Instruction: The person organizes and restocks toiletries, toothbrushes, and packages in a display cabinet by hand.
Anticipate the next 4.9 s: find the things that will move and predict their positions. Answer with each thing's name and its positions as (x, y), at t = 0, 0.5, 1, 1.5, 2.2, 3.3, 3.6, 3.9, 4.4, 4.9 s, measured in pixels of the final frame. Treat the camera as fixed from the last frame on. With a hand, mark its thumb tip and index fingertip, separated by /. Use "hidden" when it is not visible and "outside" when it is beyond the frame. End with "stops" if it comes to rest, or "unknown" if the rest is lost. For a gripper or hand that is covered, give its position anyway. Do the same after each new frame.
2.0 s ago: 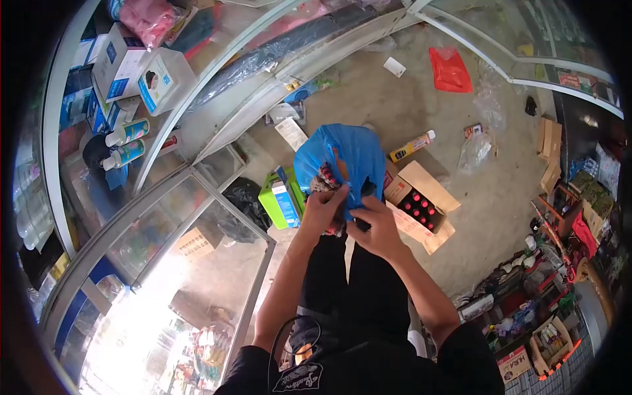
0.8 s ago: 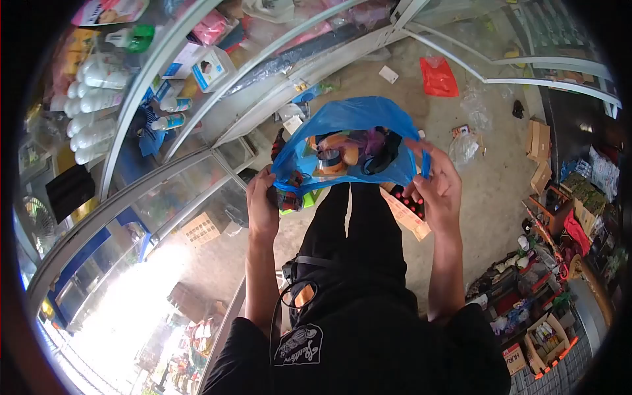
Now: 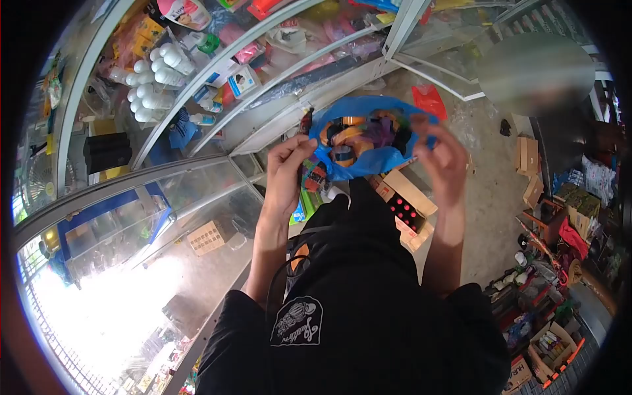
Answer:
blue plastic bag of goods: (363, 136) (351, 140) (339, 184) (354, 187) (321, 175) (282, 194) (295, 201) (310, 185) (313, 193) (341, 170)
red and black patterned fabric bundle: (313, 170) (338, 183) (269, 180) (125, 138) (131, 127) stops
left hand: (311, 147)/(317, 148) (360, 153)/(362, 159) (213, 173)/(224, 171) (87, 126)/(96, 124) (365, 190)/(363, 152) (272, 158)/(263, 131) (325, 186)/(321, 163) (307, 150)/(324, 145) (330, 151)/(354, 167) (340, 140)/(337, 114)
right hand: (414, 151)/(413, 129) (356, 179)/(366, 172) (385, 175)/(387, 186) (391, 183)/(387, 182) (361, 187)/(368, 180) (344, 118)/(330, 107) (295, 156)/(285, 135) (341, 161)/(338, 121) (336, 180)/(327, 122) (358, 143)/(361, 116)

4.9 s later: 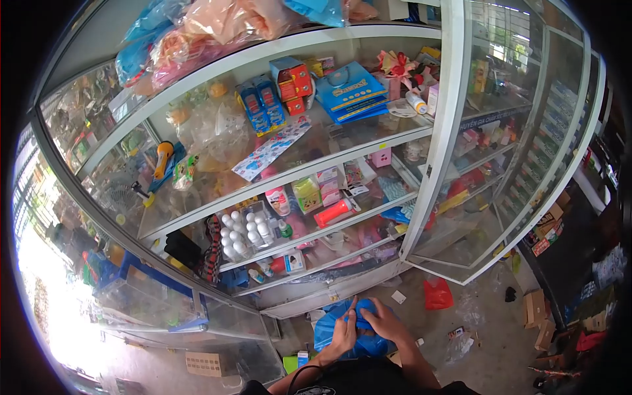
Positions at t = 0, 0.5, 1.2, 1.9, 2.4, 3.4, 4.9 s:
blue plastic bag of goods: (351, 329) (363, 309) (360, 316) (336, 292) (330, 319) (344, 323) (328, 291)
left hand: (353, 311)/(354, 298) (362, 292)/(370, 285) (371, 318)/(383, 291) (275, 291)/(271, 278) (298, 301)/(294, 300) (337, 326)/(335, 324) (326, 280)/(327, 286)
right hand: (362, 314)/(367, 301) (368, 320)/(366, 314) (360, 310)/(368, 297) (392, 289)/(395, 292) (355, 300)/(362, 306) (336, 322)/(347, 326) (362, 307)/(370, 296)

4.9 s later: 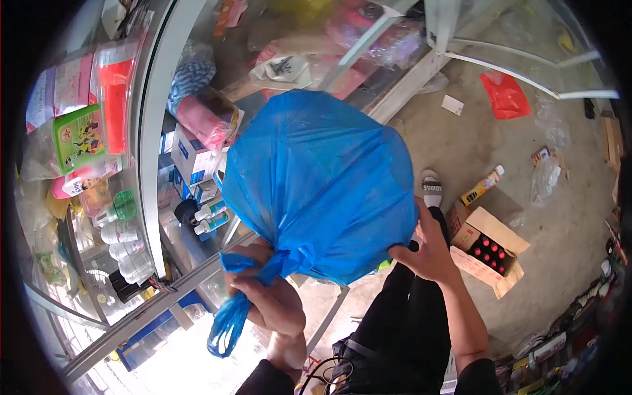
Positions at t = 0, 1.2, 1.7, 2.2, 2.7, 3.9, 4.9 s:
blue plastic bag of goods: (318, 188) (255, 85) (230, 77) (248, 75) stops
left hand: (233, 279)/(256, 269) (208, 96)/(201, 95) (250, 83)/(205, 77) (267, 39)/(249, 18) outside outside outside
right hand: (384, 250)/(400, 195) (273, 71)/(299, 59) (238, 71)/(246, 40) (324, 29)/(325, 16) (412, 209)/(410, 203) (433, 202)/(430, 199) (433, 194)/(429, 190)

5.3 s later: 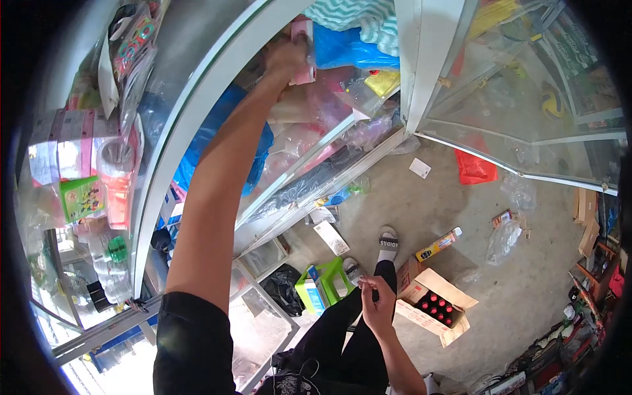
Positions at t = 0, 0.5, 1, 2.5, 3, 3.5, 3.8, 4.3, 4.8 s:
blue plastic bag of goods: (225, 138) (225, 138) (221, 141) hidden (178, 136) stops
small green-labelled cotton swab pack: hidden hidden hidden hidden hidden (262, 173) (262, 316) (258, 342) (258, 215)
orange children's toothbrush package: (281, 53) (282, 54) (280, 106) hidden hidden hidden hidden hidden hidden
flat pink and white package: (303, 51) (304, 49) hidden hidden hidden (246, 108) hidden hidden hidden
left hand: (306, 33)/(287, 38) (321, 71)/(286, 53) (241, 173)/(197, 162) unknown
right hand: (366, 283)/(363, 280) (361, 296)/(360, 291) (320, 264)/(323, 246) unknown

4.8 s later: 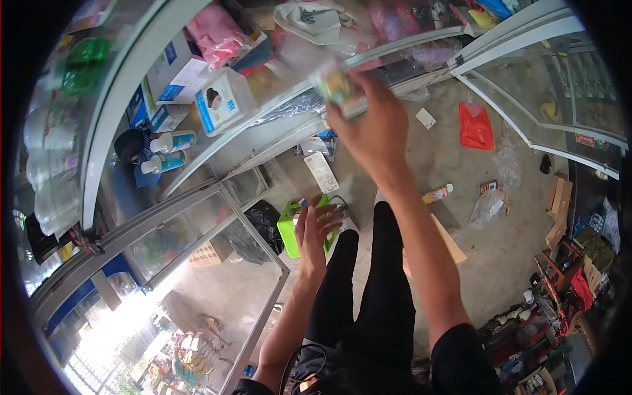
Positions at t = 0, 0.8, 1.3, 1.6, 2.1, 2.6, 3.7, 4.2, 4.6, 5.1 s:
small green-labelled cotton swab pack: (334, 84) outside stops

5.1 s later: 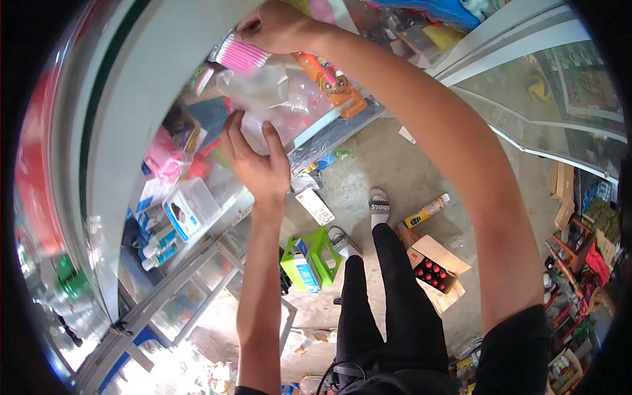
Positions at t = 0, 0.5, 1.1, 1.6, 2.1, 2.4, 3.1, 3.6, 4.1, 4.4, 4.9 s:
small green-labelled cotton swab pack: (202, 78) (188, 87) hidden hidden hidden hidden hidden hidden hidden hidden hidden
pink cotton swab pack: (240, 54) (226, 77) hidden hidden (203, 72) (230, 81) hidden hidden hidden hidden hidden
left hand: (269, 123)/(242, 109) (237, 82)/(204, 68) (230, 101)/(194, 93) (226, 93)/(189, 79) (232, 96)/(199, 80) (246, 107)/(210, 74) (339, 356)/(318, 342) unknown
right hand: (251, 36)/(257, 30) (221, 80)/(241, 51) (213, 82)/(198, 77) (206, 75)/(200, 72) (211, 75)/(191, 60) (237, 118)/(209, 92) unknown

